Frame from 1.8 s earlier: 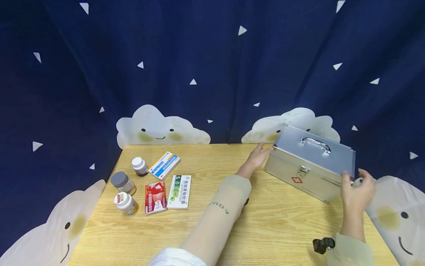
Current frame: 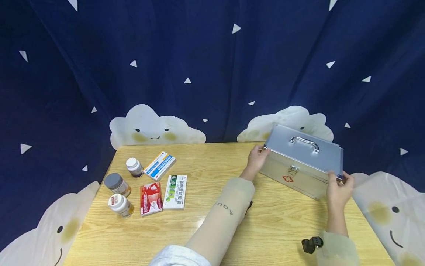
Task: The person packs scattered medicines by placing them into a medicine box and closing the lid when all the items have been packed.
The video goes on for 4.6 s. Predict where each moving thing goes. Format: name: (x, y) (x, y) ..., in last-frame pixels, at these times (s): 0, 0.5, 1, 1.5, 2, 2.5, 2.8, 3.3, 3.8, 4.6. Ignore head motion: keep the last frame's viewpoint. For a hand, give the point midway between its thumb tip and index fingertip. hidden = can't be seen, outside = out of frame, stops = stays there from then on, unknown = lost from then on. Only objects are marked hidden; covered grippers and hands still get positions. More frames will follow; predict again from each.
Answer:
silver metal first-aid box: (301, 161) (296, 161) (293, 162) (288, 162) (283, 162) (275, 162) (271, 162) (263, 162) (255, 162) (245, 165)
left hand: (269, 148) (264, 150) (261, 151) (255, 153) (250, 156) (244, 159) (240, 160) (233, 163) (227, 166) (215, 171)
right hand: (338, 170) (333, 172) (329, 172) (323, 171) (319, 171) (312, 169) (307, 168) (300, 167) (292, 166) (281, 167)

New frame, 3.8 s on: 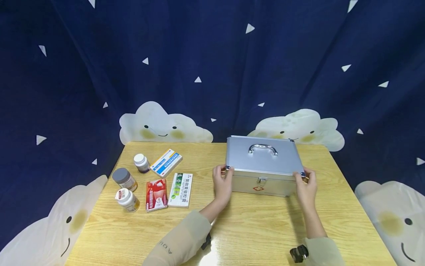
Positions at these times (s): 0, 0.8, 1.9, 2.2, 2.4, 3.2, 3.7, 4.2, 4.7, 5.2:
silver metal first-aid box: (262, 165) (252, 166) (240, 170) (238, 172) (238, 172) (236, 175) stops
left hand: (233, 167) (222, 171) (208, 177) (206, 177) (205, 179) (203, 183) (203, 183) (201, 178) (203, 179) (205, 180)
right hand: (301, 170) (289, 171) (276, 174) (275, 175) (274, 176) (273, 180) (274, 181) (274, 181) (272, 180) (271, 180)

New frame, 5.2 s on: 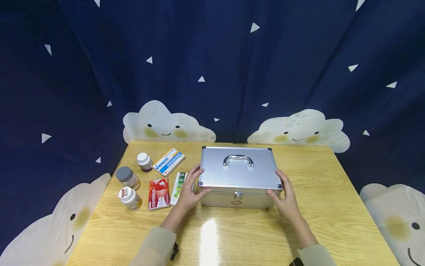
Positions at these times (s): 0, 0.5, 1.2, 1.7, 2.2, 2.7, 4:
silver metal first-aid box: (239, 176) (239, 176) (240, 175) (239, 174) (239, 174) (239, 173) (239, 167)
left hand: (208, 180) (208, 179) (209, 170) (209, 162) (208, 152) (209, 143) (206, 127)
right hand: (274, 181) (274, 180) (275, 172) (276, 163) (277, 153) (277, 145) (276, 131)

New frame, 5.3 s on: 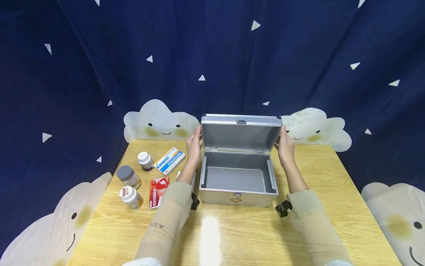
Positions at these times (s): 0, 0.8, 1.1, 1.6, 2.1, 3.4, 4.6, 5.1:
left hand: (202, 128) (206, 132) (206, 132) (206, 133) (206, 136) (204, 131) (204, 135) (195, 154)
right hand: (281, 128) (276, 132) (275, 133) (274, 134) (274, 135) (272, 169) (273, 175) (272, 175)

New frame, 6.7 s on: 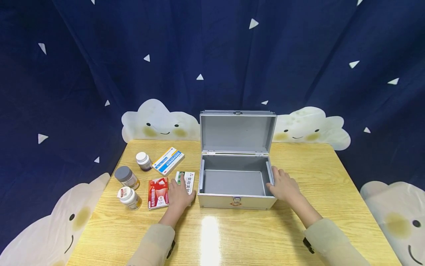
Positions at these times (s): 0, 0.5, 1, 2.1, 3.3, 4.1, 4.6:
green and white medicine carton: (184, 186) (184, 186) (184, 184) (184, 163) (224, 158) (236, 165) (241, 168)
left hand: (190, 182) (188, 183) (188, 182) (186, 162) (225, 159) (239, 168) (244, 172)

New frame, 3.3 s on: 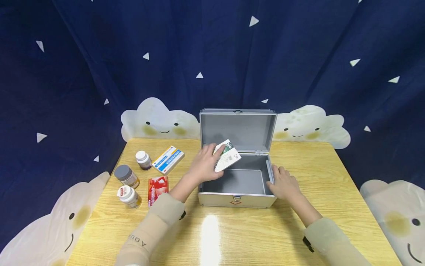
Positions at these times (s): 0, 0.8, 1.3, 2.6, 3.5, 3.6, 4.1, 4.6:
green and white medicine carton: (224, 157) (236, 165) (241, 168) (247, 172) (251, 176) stops
left hand: (225, 158) (239, 167) (244, 170) (250, 175) (253, 179) stops

